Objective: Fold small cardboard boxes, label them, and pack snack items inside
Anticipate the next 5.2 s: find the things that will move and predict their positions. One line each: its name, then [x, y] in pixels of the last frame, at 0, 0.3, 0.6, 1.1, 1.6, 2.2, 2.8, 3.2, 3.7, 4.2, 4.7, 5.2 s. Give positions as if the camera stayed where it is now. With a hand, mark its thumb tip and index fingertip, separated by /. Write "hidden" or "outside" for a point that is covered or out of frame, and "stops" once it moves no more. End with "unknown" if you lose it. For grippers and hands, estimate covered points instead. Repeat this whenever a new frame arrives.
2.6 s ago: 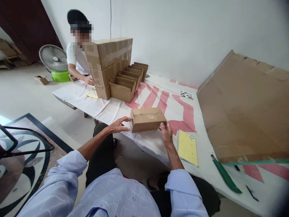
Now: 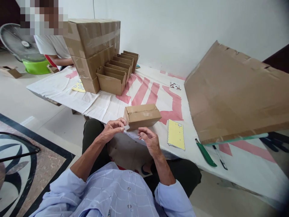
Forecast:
small brown cardboard box: [143, 116] [143, 116] [143, 116] [143, 116] [143, 116] [143, 116] [143, 116] [144, 118] [141, 122] [141, 123] [139, 124] [137, 124]
small white label sticker: [126, 128] [138, 136] [146, 142] [184, 131] [180, 127] [176, 126] stops
green utility knife: [205, 154] [205, 154] [205, 154] [205, 154] [205, 154] [205, 154] [205, 154] [205, 154] [205, 154] [206, 151] [156, 121] [144, 116]
left hand: [125, 129]/[123, 132] [136, 138]/[133, 139] [143, 142]/[139, 143] [135, 138]/[132, 140] [131, 140]/[129, 143] [129, 140]/[128, 142] [126, 122]/[126, 119] [132, 121]/[129, 112] [127, 117]/[125, 113] [127, 121]/[124, 117] stops
right hand: [140, 132]/[138, 130] [139, 137]/[137, 134] [146, 143]/[143, 144] [184, 131]/[181, 133] [181, 128]/[177, 129] [176, 128]/[173, 128] [176, 129]/[175, 123] [156, 121]/[156, 114] [176, 139]/[175, 134] [205, 154]/[206, 153] [155, 121]/[152, 123] [144, 115]/[146, 121]

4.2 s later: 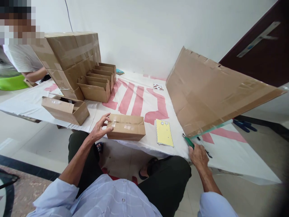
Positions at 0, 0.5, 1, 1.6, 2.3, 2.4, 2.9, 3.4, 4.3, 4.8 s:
small brown cardboard box: [126, 127] [124, 128] [122, 129] [123, 129] [131, 136] [131, 135] [128, 131] [126, 130] stops
green utility knife: [191, 143] [136, 124] [124, 120] [118, 118] [130, 122] [135, 125] [174, 129] [184, 142] [182, 146] [182, 146]
left hand: [113, 127]/[109, 124] [114, 129]/[110, 124] [114, 128]/[108, 126] [113, 128]/[108, 127] [122, 137]/[125, 117] [122, 137]/[125, 117] [119, 137]/[117, 117] [109, 122]/[114, 119] [118, 132]/[117, 113] [108, 122]/[113, 114]
right hand: [191, 146]/[191, 145] [138, 124]/[136, 126] [128, 119]/[131, 124] [123, 117]/[126, 121] [134, 121]/[137, 124] [136, 123]/[140, 126] [170, 128]/[172, 130] [182, 143]/[183, 141] [136, 144]/[134, 144] [141, 133]/[144, 132]

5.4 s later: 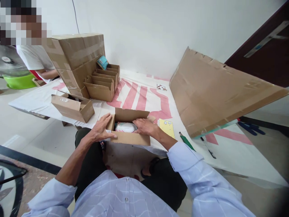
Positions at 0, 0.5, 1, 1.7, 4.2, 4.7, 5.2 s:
pink and white soft packet: [126, 127] [125, 127] [128, 122] [136, 110] [133, 101] [135, 94] [145, 82]
left hand: [117, 136]/[113, 115] [116, 137]/[114, 115] [118, 134]/[116, 114] [130, 118]/[124, 90] [129, 108]/[128, 100] [131, 101]/[129, 90] [136, 92]/[134, 74]
right hand: [133, 133]/[134, 128] [131, 134]/[128, 126] [133, 127]/[130, 118] [143, 107]/[142, 100] unknown

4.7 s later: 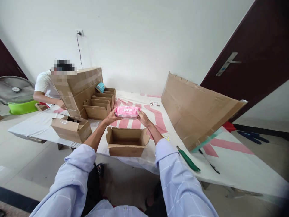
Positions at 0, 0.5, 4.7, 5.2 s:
pink and white soft packet: [127, 112] [132, 103] [105, 108] [105, 108]
left hand: [124, 119]/[122, 109] [127, 111]/[124, 97] [123, 143]/[123, 135] [121, 149]/[121, 144]
right hand: [136, 108]/[132, 111] [140, 104]/[138, 98] unknown

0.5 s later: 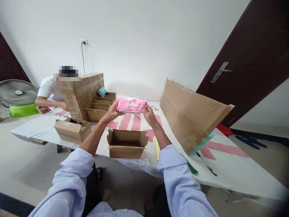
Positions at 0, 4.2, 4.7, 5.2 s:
pink and white soft packet: [131, 106] [106, 111] stops
left hand: [127, 114]/[124, 100] [123, 144]/[123, 137] [121, 150]/[121, 146] [114, 160]/[118, 150]

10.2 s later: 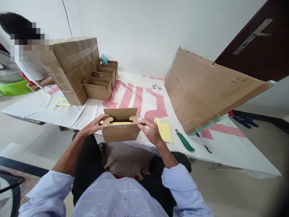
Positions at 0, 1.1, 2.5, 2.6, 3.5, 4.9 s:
small brown cardboard box with yellow snack: [121, 127] [122, 128] [115, 128] [117, 130] [125, 127] [127, 126]
left hand: [107, 125]/[110, 116] [114, 122]/[114, 124] unknown
right hand: [138, 124]/[137, 125] [137, 127]/[133, 128] [119, 126]/[124, 124] [121, 126]/[126, 122] [127, 135]/[130, 136] [132, 127]/[135, 127]

